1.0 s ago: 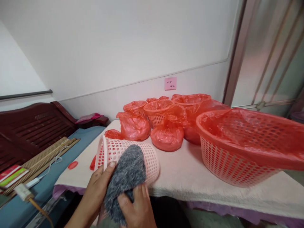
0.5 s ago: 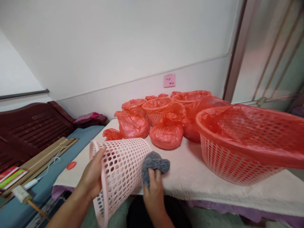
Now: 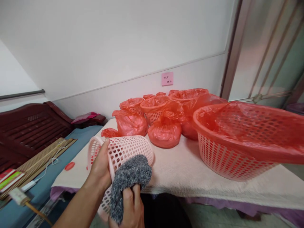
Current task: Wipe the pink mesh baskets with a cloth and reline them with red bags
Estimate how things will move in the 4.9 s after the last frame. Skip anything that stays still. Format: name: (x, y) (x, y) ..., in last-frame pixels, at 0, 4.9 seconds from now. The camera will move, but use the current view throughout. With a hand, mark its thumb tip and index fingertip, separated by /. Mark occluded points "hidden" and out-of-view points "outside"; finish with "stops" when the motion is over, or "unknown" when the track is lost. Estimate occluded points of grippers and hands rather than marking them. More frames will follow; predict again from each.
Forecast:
light pink mesh basket: (119, 165) (77, 192)
gray cloth: (130, 181) (179, 166)
empty red plastic bag: (108, 134) (92, 154)
left hand: (114, 140)/(126, 139) (79, 166)/(83, 167)

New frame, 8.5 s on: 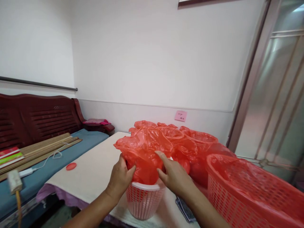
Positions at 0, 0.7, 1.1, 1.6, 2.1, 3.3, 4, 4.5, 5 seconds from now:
light pink mesh basket: (144, 189) (144, 189) (144, 189) (144, 189) (144, 189) (148, 198) (150, 205) (150, 200) (151, 199)
empty red plastic bag: (144, 158) (148, 159) (145, 157) (150, 159) (144, 159) (145, 170) (140, 177) (142, 184) (141, 185)
left hand: (134, 162)/(130, 156) (144, 174)/(142, 159) (131, 171)/(130, 167) (136, 147)/(134, 151) (120, 163)/(118, 163) (128, 193)/(126, 193) (153, 187)/(152, 187) unknown
right hand: (162, 168)/(158, 150) (165, 166)/(159, 159) (179, 162)/(174, 159) (173, 171)/(168, 170) (180, 177)/(178, 178) (170, 198)/(162, 193) (167, 212)/(159, 210) (165, 215)/(159, 214) (164, 220)/(159, 219)

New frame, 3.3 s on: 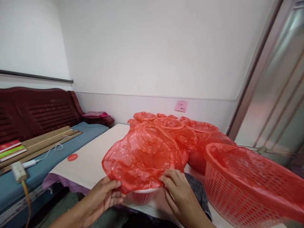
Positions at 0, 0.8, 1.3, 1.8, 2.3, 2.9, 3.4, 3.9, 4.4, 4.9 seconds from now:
light pink mesh basket: (143, 187) (142, 193) (143, 191) (144, 190) (146, 184) (141, 181) (140, 176) stops
empty red plastic bag: (142, 160) (136, 167) (139, 173) (138, 174) (145, 166) (142, 160) (143, 154) (144, 153) (141, 155) (142, 157)
left hand: (124, 182)/(122, 182) (150, 176)/(149, 175) unknown
right hand: (166, 185)/(158, 181) (163, 198)/(155, 197) (161, 201)/(154, 200) (159, 205)/(155, 204) (170, 196)/(163, 192) (174, 182)/(168, 177) (170, 170)/(164, 168) (159, 173)/(157, 165) (162, 168)/(160, 169) (166, 183)/(160, 172)

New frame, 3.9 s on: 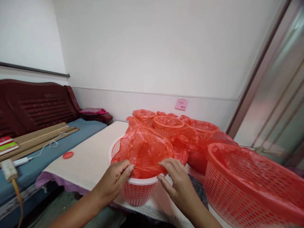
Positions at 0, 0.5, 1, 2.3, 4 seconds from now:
light pink mesh basket: (140, 176) (139, 176) (139, 177) (139, 176) (136, 186)
empty red plastic bag: (144, 153) (142, 155) (142, 158) (142, 159) (138, 186)
left hand: (133, 165)/(127, 177) (120, 173)/(128, 165) (113, 183)/(124, 173) (118, 174)/(118, 170) (97, 172)/(101, 168)
right hand: (160, 175)/(159, 167) (164, 170)/(161, 171) (167, 186)/(161, 174) (166, 173)/(167, 175) unknown

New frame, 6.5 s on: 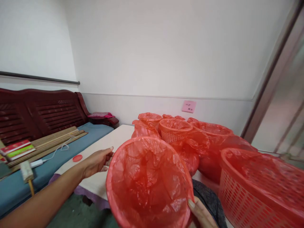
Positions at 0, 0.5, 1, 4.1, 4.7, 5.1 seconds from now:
light pink mesh basket: (149, 186) (143, 179) (148, 164) stops
empty red plastic bag: (149, 182) (143, 171) (148, 148) stops
left hand: (116, 148)/(117, 158) (114, 165)/(114, 168) (111, 164)/(114, 166) (139, 196)/(127, 171) (140, 174)/(119, 133) (142, 188)/(110, 135)

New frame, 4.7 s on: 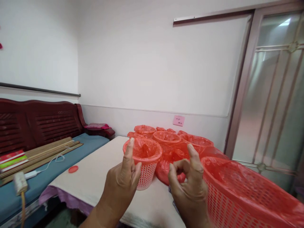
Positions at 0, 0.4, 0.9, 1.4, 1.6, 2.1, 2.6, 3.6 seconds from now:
left hand: (139, 166)/(128, 140) (141, 169)/(125, 140) (139, 169)/(121, 139) (140, 167)/(125, 140) (137, 163)/(128, 138) (135, 161)/(126, 136) (136, 158)/(126, 132) (130, 159)/(108, 125)
right hand: (174, 165)/(193, 147) (180, 170)/(205, 148) (180, 171)/(205, 145) (179, 167)/(202, 145) (180, 164)/(197, 143) (182, 160)/(197, 139) (187, 159)/(207, 137) (205, 163)/(244, 137)

